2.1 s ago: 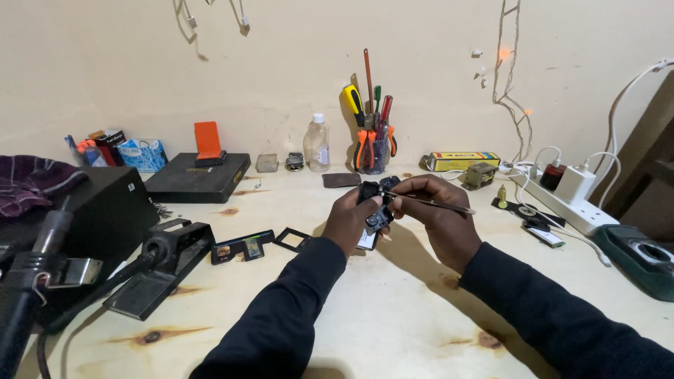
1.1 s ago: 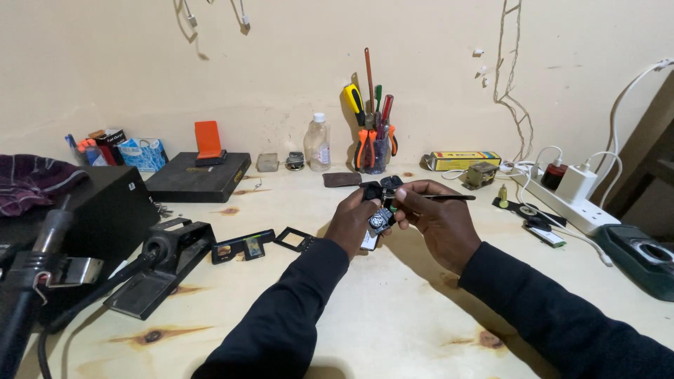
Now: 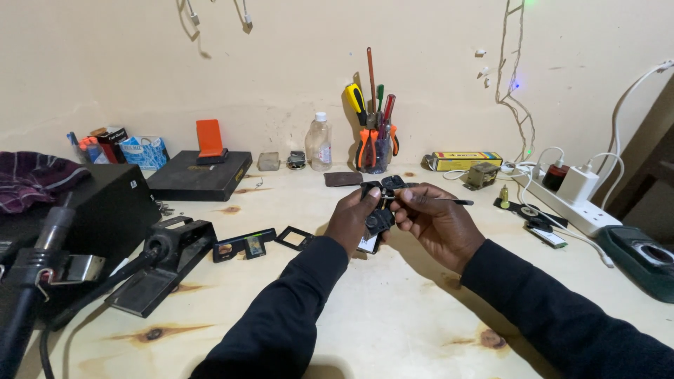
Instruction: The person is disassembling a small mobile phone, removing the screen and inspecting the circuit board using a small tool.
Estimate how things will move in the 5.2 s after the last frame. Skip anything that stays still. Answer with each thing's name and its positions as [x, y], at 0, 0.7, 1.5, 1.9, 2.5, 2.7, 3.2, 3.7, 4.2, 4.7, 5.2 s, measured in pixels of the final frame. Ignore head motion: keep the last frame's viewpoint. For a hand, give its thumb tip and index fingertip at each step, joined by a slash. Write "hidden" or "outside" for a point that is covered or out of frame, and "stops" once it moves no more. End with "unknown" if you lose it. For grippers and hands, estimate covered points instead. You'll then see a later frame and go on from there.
phone circuit board with screen: hidden hidden hidden hidden hidden hidden [376, 229] [360, 210] [361, 216] stops
black phone housing frame: [371, 223] [363, 214] [361, 222] [371, 224] [366, 226] [364, 227] [379, 235] [361, 218] [363, 222] stops
metal tweezers: [432, 200] [432, 204] [414, 221] [416, 220] [406, 239] [405, 242] [434, 200] [413, 207] [410, 216] stops
left hand: [379, 190]/[387, 194] [364, 187]/[368, 182] [352, 194]/[377, 202] [365, 187]/[390, 208] [361, 177]/[360, 195] [352, 179]/[359, 195] [360, 185]/[396, 215] [342, 189]/[364, 194] [336, 184]/[370, 197] [327, 180]/[375, 205] [333, 177]/[377, 209]
right hand: [405, 194]/[399, 194] [400, 188]/[390, 188] [384, 209]/[380, 197] [388, 211]/[384, 197] [368, 248]/[367, 222] [369, 243]/[367, 223] [415, 187]/[409, 177] [386, 216]/[382, 207] [383, 229]/[381, 219] stops

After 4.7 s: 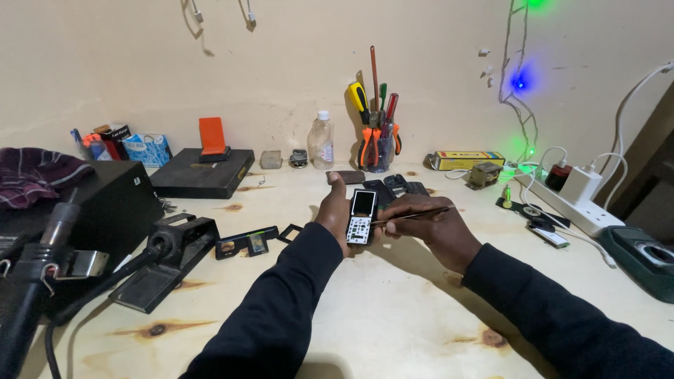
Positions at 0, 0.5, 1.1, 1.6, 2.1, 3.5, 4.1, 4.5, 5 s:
metal tweezers: [412, 216] [411, 220] [413, 214] [413, 213] [421, 207] [426, 220] [418, 222] [418, 223] [413, 238]
left hand: [330, 179]/[378, 204] [336, 177]/[379, 209] [332, 180]/[382, 207] [327, 179]/[381, 208] [326, 177]/[370, 194] [361, 202]/[374, 217] [363, 205]/[376, 219] [360, 203]/[374, 216] [359, 198]/[371, 206]
right hand: [384, 226]/[382, 216] [384, 231]/[382, 219] [387, 223]/[380, 216] [388, 223]/[380, 214] [392, 209]/[383, 203] [397, 207]/[388, 199] [388, 226]/[384, 215] [388, 219]/[383, 212] [387, 224]/[378, 213]

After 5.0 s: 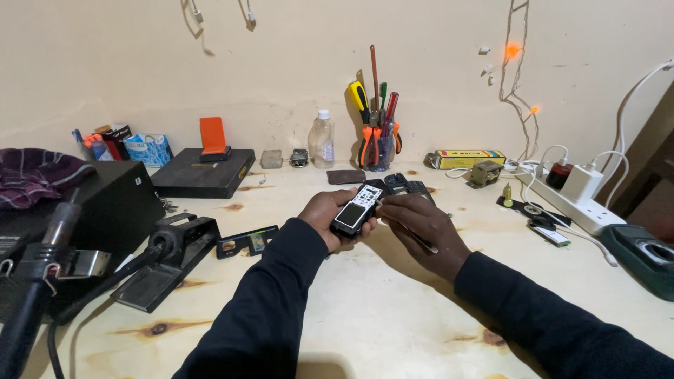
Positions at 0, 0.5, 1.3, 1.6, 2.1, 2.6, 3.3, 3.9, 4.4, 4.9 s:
phone circuit board with screen: [358, 207] [370, 206] [402, 218] [404, 218] [405, 219] [407, 220] [414, 220] [405, 222] [399, 237] [392, 254]
black phone housing frame: [353, 222] [355, 217] [384, 225] [385, 226] [388, 227] [393, 227] [396, 223] [276, 208] [281, 218] [275, 217]
metal tweezers: [413, 235] [428, 213] [430, 213] [431, 213] [432, 213] [431, 210] [440, 211] [423, 221] [387, 261] [412, 249]
left hand: [359, 196]/[371, 204] [359, 190]/[374, 196] [391, 197]/[392, 202] [394, 200]/[393, 203] [393, 201]/[392, 204] [396, 204]/[395, 210] [395, 199]/[396, 203] [271, 185]/[270, 195] [268, 207]/[274, 207] [301, 203]/[305, 200]
right hand: [387, 221]/[378, 210] [400, 195]/[390, 199] [402, 198]/[401, 211] [404, 201]/[403, 211] [406, 201]/[403, 210] [409, 201]/[406, 208] [405, 198]/[403, 202] [396, 207]/[404, 214] [371, 252]/[377, 253] [443, 240]/[443, 238]

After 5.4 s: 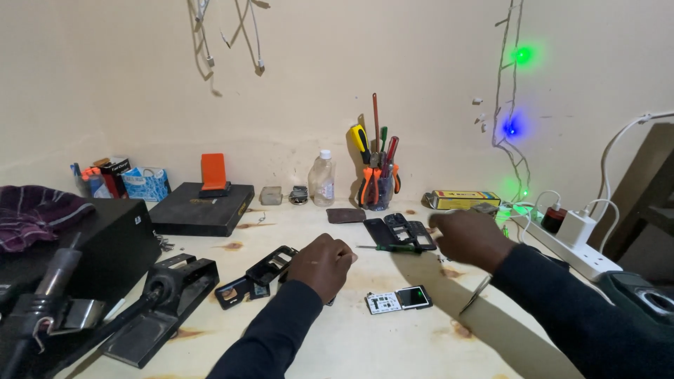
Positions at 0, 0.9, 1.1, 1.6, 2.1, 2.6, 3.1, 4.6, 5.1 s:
phone circuit board with screen: [398, 300] [398, 300] [398, 300] [390, 302] [377, 284] [378, 277] [378, 275] [381, 252] [379, 251]
purple toothbrush: hidden [403, 160] [418, 174] [465, 274] [433, 265] [417, 283] [424, 277] [422, 261] [417, 264]
left hand: [346, 255]/[347, 257] [371, 271]/[369, 276] [391, 291]/[379, 276] [392, 308]/[374, 294] [373, 288]/[367, 285] [375, 284]/[370, 283] [374, 279]/[368, 279] [382, 256]/[375, 252] [381, 255]/[375, 253]
right hand: [439, 240]/[436, 229] [416, 140]/[416, 137] [430, 165]/[436, 158] [436, 241]/[434, 228] [416, 261]/[405, 247] [388, 296]/[383, 292] [398, 290]/[391, 284] [403, 264]/[400, 256] [400, 269]/[395, 258]

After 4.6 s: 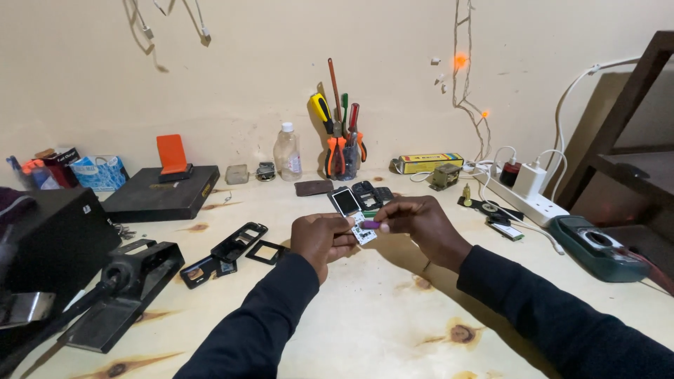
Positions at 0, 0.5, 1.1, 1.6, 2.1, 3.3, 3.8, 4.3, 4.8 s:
phone circuit board with screen: [353, 216] [351, 215] [348, 212] [349, 212] [347, 213] [352, 215] [383, 224] [372, 230] [361, 243]
purple toothbrush: [396, 222] [391, 225] [403, 237] [403, 230] [405, 224] [411, 222] [414, 198] [403, 205] [403, 195]
left hand: [356, 221]/[350, 218] [355, 220]/[350, 219] [349, 219]/[345, 215] [350, 220]/[344, 216] [350, 220]/[346, 219] [354, 214]/[351, 218] [357, 203]/[349, 198] [380, 222]/[375, 215] [371, 232]/[372, 221]
right hand: [378, 227]/[374, 219] [375, 232]/[370, 221] [379, 255]/[371, 250] [374, 250]/[369, 243] [373, 236]/[370, 232] [375, 227]/[370, 216] [389, 200]/[388, 204] [380, 214]/[379, 212] [395, 198]/[386, 182]

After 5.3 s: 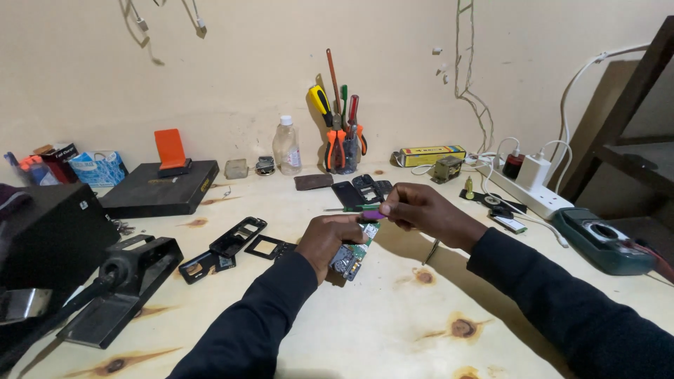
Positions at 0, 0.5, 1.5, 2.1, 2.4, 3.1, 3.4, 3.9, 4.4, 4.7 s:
phone circuit board with screen: [356, 248] [352, 248] [353, 252] [355, 250] [355, 248] [356, 235] [356, 234] [349, 228] [347, 223] [344, 217]
purple toothbrush: [393, 214] [390, 213] [395, 210] [407, 206] [411, 205] [388, 209] [380, 225] [389, 215] [390, 213] [384, 213]
left hand: [368, 240]/[371, 220] [369, 238]/[369, 216] [368, 245]/[370, 221] [369, 243]/[369, 219] [367, 241]/[367, 218] [358, 219]/[354, 214] [357, 219]/[353, 215] [348, 214]/[344, 212] [346, 209]/[341, 210] [345, 203]/[341, 206]
right hand: [386, 208]/[388, 213] [381, 209]/[385, 213] [383, 208]/[388, 212] [389, 199]/[395, 205] [385, 199]/[393, 203] [385, 210]/[385, 209] [372, 226]/[372, 223] [386, 214]/[387, 215] [385, 211]/[387, 211] [375, 229]/[375, 220]

